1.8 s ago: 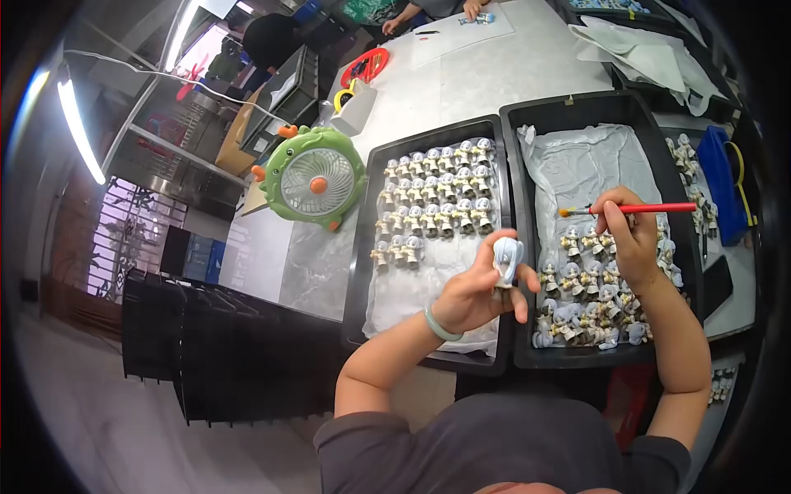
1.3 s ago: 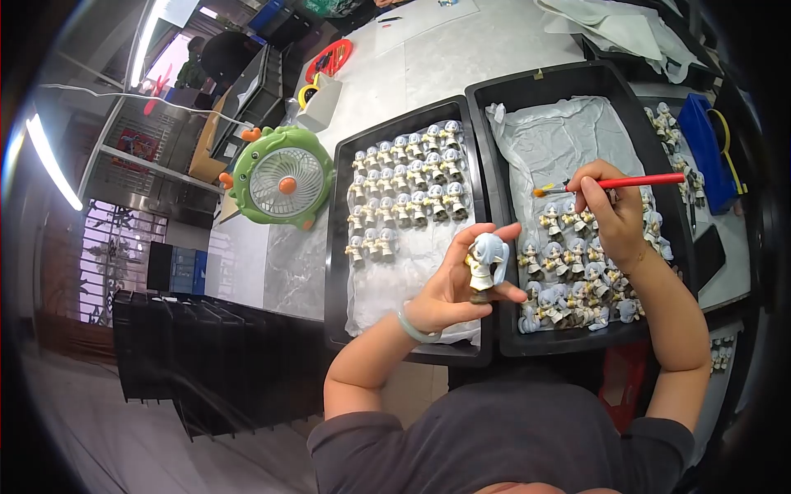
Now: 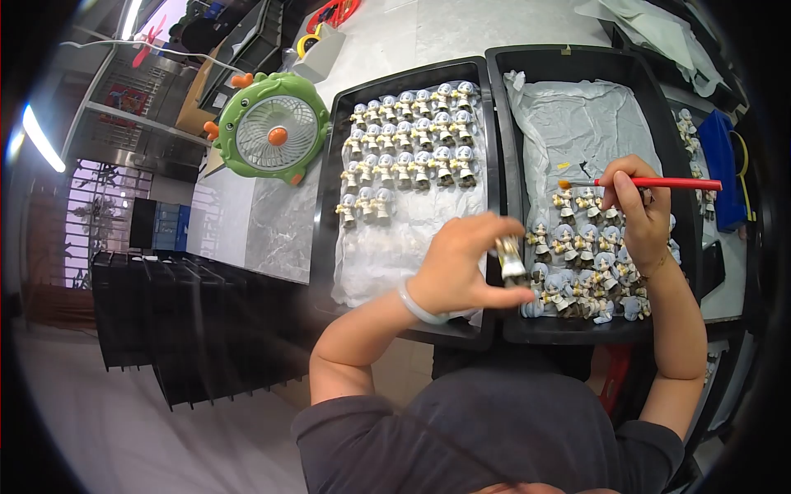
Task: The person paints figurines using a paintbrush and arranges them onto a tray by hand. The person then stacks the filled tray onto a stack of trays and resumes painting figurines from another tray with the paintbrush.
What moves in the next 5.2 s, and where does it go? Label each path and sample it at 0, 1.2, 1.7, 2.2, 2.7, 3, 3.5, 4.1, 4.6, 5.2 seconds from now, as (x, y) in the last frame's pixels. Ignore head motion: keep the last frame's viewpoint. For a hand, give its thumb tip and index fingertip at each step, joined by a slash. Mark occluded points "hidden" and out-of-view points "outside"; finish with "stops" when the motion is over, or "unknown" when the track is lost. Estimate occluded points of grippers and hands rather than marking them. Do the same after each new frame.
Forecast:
red paintbrush: (640, 183) (665, 167) (653, 182) (647, 182) (645, 181) (651, 176) (659, 175) (659, 169) (656, 192) (648, 187)
blue-haired figurine: (510, 262) (400, 208) stops
blue-haired figurine: (564, 203) (567, 201) (490, 246) (501, 252) (492, 233) (423, 200) (421, 207) stops
blue-haired figurine: (588, 204) (588, 204) (588, 204) (588, 204) (588, 204) (588, 204) (588, 204) (593, 205) (520, 217) (508, 253)
left hand: (523, 296)/(514, 229) (568, 191)/(572, 171) (478, 307)/(507, 194) (503, 279)/(510, 216) (496, 266)/(491, 202) (426, 227)/(430, 182) (398, 233)/(414, 187) (590, 187)/(585, 172) (510, 250)/(530, 174) (502, 286)/(525, 223)
right hand: (617, 173)/(604, 185) (645, 152)/(630, 161) (629, 169)/(616, 178) (622, 169)/(610, 180) (621, 170)/(609, 181) (627, 166)/(615, 177) (634, 163)/(619, 174) (636, 155)/(621, 153) (630, 180)/(621, 178) (621, 175)/(610, 175)

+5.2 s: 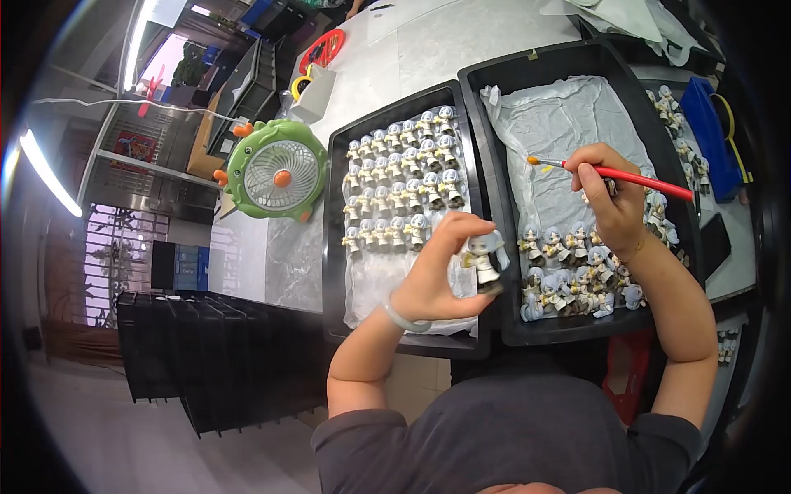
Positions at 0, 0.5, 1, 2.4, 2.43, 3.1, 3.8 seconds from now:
blue-haired figurine: (486, 261) (476, 255) (437, 231) (429, 231) stops
blue-haired figurine: hidden hidden hidden (478, 248) (475, 248) (482, 266) (421, 206)
left hand: (485, 292)/(493, 231) (485, 281)/(475, 226) (434, 253)/(441, 207) (456, 292)/(478, 208) (455, 288)/(479, 210) (505, 288)/(486, 235) (440, 233)/(418, 189)

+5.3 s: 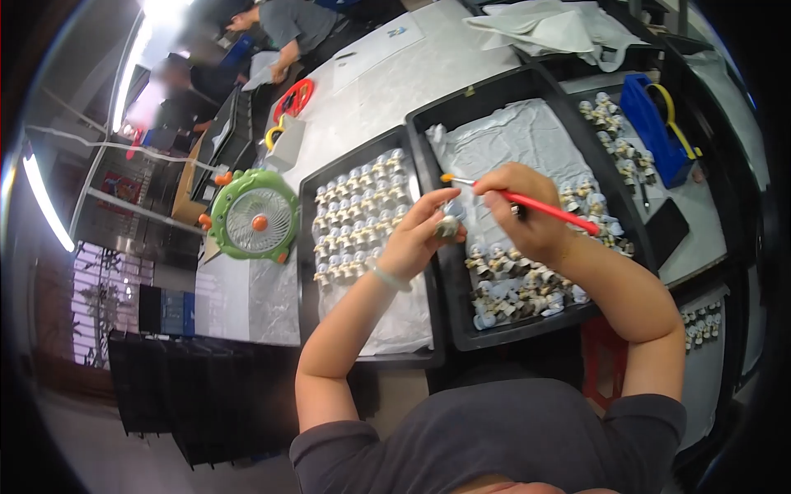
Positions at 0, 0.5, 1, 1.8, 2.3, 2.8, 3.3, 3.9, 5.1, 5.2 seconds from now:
red paintbrush: (520, 200) (507, 197) (502, 202) (498, 206) (511, 194) (516, 190) (508, 199) stops
blue-haired figurine: (450, 219) (409, 278) (413, 284) (324, 307) stops
blue-haired figurine: (478, 262) (478, 262) (478, 262) (478, 262) (478, 262) (474, 258) (408, 284) (415, 287) (326, 292) (330, 298)
left hand: (441, 213)/(455, 194) (432, 311)/(417, 242) (440, 298)/(413, 266) (323, 320)/(323, 290) (453, 242)/(461, 225) (467, 241)/(476, 229) (412, 316)/(427, 248) (421, 327)/(424, 257) (336, 307)/(322, 274) (337, 312)/(327, 279)
right hand: (491, 195)/(483, 191) (478, 198)/(475, 196) (478, 203)/(470, 202) (479, 206)/(471, 204) (484, 192)/(479, 191) (483, 187)/(481, 187) (482, 200)/(476, 198) stops

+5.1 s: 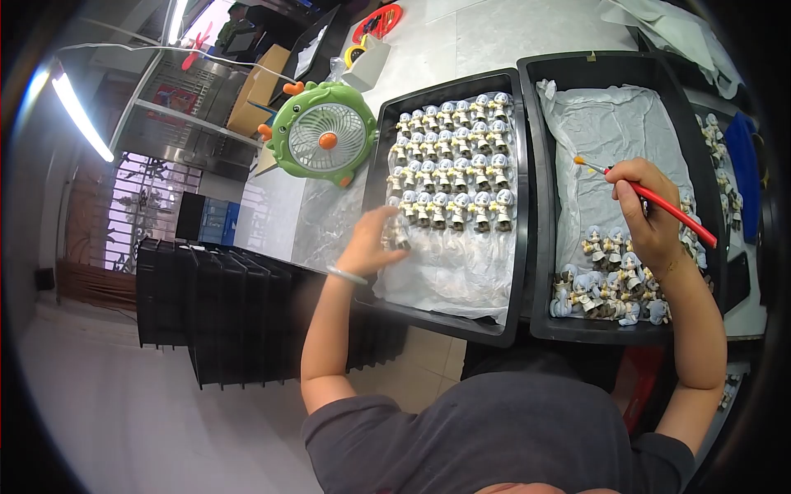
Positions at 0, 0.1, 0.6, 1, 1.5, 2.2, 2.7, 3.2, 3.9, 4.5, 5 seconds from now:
red paintbrush: (646, 195) (645, 196) (658, 185) (656, 186) (656, 180) (651, 187) (649, 190) (648, 184) (659, 186) (661, 177) (652, 171)
blue-haired figurine: (593, 245) (593, 245) (593, 245) (594, 247) (593, 237) (539, 261) (540, 268) (452, 203) (417, 239) stops
blue-haired figurine: (614, 247) (614, 247) (614, 247) (614, 247) (614, 247) (614, 247) (614, 247) (614, 247) (614, 247) (607, 233) (519, 251)
left hand: (403, 250)/(396, 210) (402, 256)/(399, 217) (558, 257)/(577, 239) (589, 223)/(588, 213) (590, 231)/(592, 202) (525, 307)/(548, 215) (546, 298)/(538, 242) (464, 236)/(454, 177) (495, 253)/(519, 215) (602, 227)/(612, 203) (504, 295)/(526, 208)
right hand: (622, 184)/(614, 180) (620, 186)/(612, 182) (630, 172)/(622, 167) (631, 175)/(625, 169) (633, 168)/(627, 165) (624, 177)/(619, 173) (620, 179)/(615, 176) (622, 176)/(613, 174) (628, 170)/(623, 167) (635, 163)/(629, 158) (628, 160)/(621, 160)

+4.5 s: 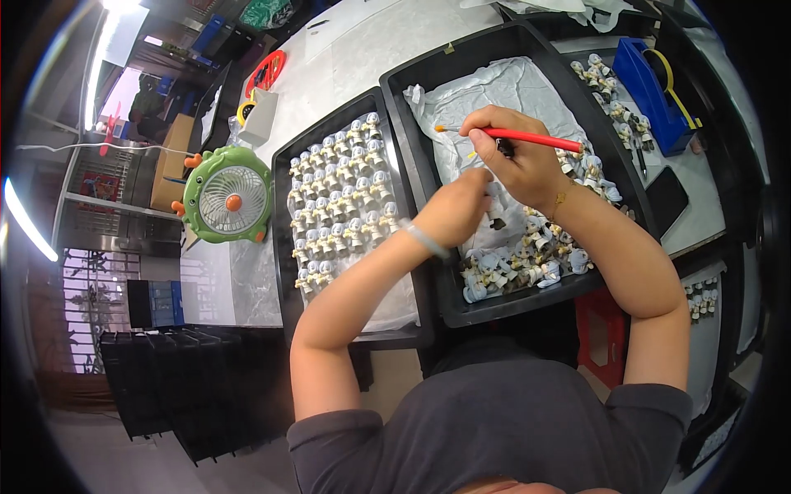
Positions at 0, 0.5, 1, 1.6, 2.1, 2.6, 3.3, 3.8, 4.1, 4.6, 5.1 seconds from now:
red paintbrush: (509, 135) (502, 133) (501, 134) (498, 135) (507, 134) (506, 131) (498, 147) (494, 150) (493, 151) (498, 142) (471, 252)
blue-haired figurine: (493, 207) (385, 256) (409, 260) (367, 236) (342, 273) stops
blue-haired figurine: hidden hidden hidden hidden hidden (539, 231) (404, 252) (420, 268) (422, 271) (358, 269) hidden
left hand: (487, 204)/(491, 179) (385, 299)/(381, 216) (419, 285)/(401, 233) (380, 264)/(347, 210) (343, 291)/(341, 250) (537, 230)/(528, 220) (409, 297)/(386, 206) (433, 293)/(407, 242) (435, 293)/(403, 253) (358, 285)/(349, 244) (456, 227)/(471, 202)
right hand: (474, 134)/(469, 132) (471, 134)/(467, 137) (469, 137)/(465, 139) (467, 137)/(463, 140) (470, 134)/(466, 134) (476, 133)/(470, 133) (465, 149)/(463, 149) (464, 154)/(460, 153) (463, 155)/(459, 155) (468, 144)/(463, 146) (446, 245)/(431, 224)

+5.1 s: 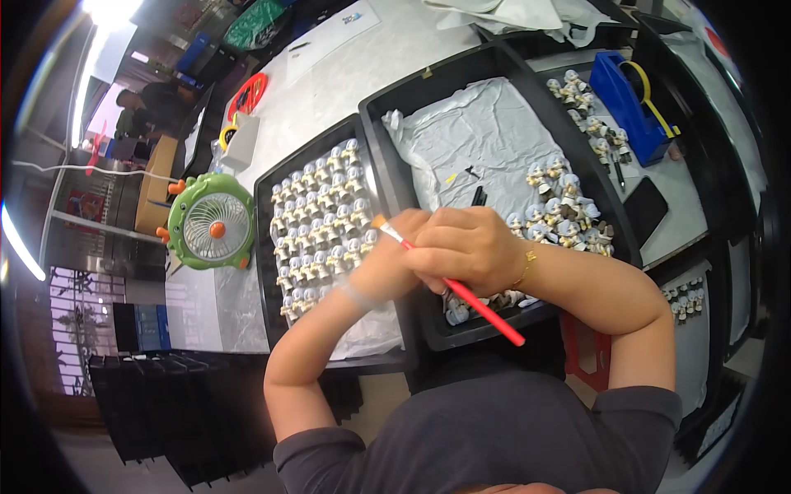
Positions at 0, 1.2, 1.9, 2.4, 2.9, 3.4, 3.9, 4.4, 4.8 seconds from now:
red paintbrush: (450, 282) (471, 194) (463, 193) (462, 197) (436, 275) (448, 285) (453, 229) (466, 192) (435, 290)
blue-haired figurine: hidden (349, 279) (371, 288) (348, 296) (388, 300) (396, 307) (386, 301) (338, 289) (363, 297)
left hand: (436, 254)/(450, 230) (365, 318)/(337, 239) (390, 306)/(359, 269) (358, 339)/(337, 261) (388, 345)/(388, 265) (396, 348)/(395, 273) (400, 321)/(383, 258) (351, 303)/(343, 262) (365, 287)/(369, 241)
right hand: (425, 276)/(410, 258) (441, 193)/(435, 191) (437, 196)/(433, 196) (437, 200)/(429, 196) (406, 296)/(404, 266) (410, 309)/(411, 280) (414, 246)/(422, 225) (431, 197)/(434, 195) (421, 277)/(409, 265)

